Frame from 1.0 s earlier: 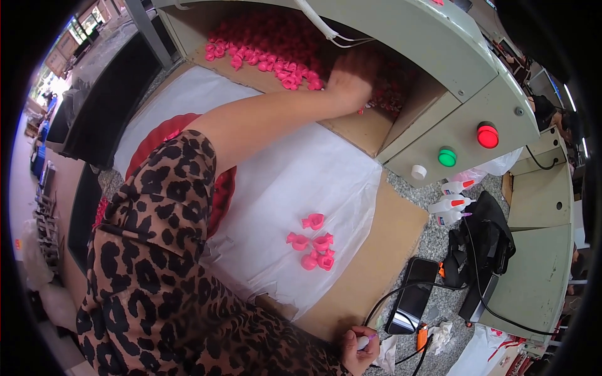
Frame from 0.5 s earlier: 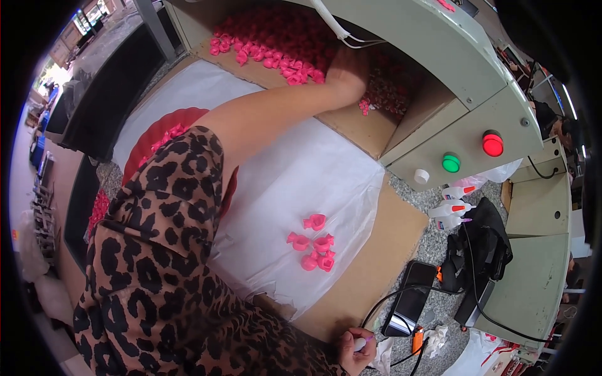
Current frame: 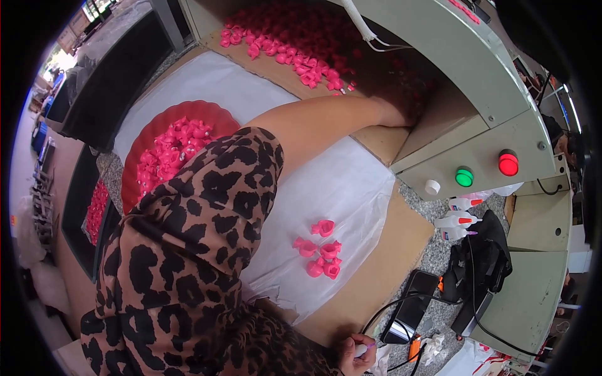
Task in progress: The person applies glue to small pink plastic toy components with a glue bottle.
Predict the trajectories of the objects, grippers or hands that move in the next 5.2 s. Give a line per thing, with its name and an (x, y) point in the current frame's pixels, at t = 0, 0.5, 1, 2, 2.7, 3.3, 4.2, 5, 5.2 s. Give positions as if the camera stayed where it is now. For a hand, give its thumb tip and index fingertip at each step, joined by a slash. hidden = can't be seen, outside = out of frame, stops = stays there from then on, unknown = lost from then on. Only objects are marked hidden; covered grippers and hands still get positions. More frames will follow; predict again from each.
small white glue bottle: (361, 350) (361, 346) (357, 342) (366, 308) (368, 309) (380, 323) (352, 338) (333, 352) (333, 352)
pink plastic toy component: (305, 247) (305, 247) (305, 247) (305, 247) (305, 247) (305, 247) (307, 290) (306, 309) (305, 311)
left hand: (423, 116)/(419, 94) (408, 113)/(412, 106) (384, 72)/(380, 79) (365, 294)/(363, 288) (384, 285)/(384, 280) (388, 300)/(387, 292) (304, 283)/(314, 276) (309, 307)/(315, 300) (309, 309)/(315, 302)
right hand: (349, 341)/(355, 338) (351, 339)/(356, 335) (348, 333)/(349, 332) (355, 309)/(365, 293) (358, 308)/(366, 291) (373, 314)/(370, 308) (358, 344)/(365, 330) (331, 353)/(341, 348) (329, 352)/(339, 348)

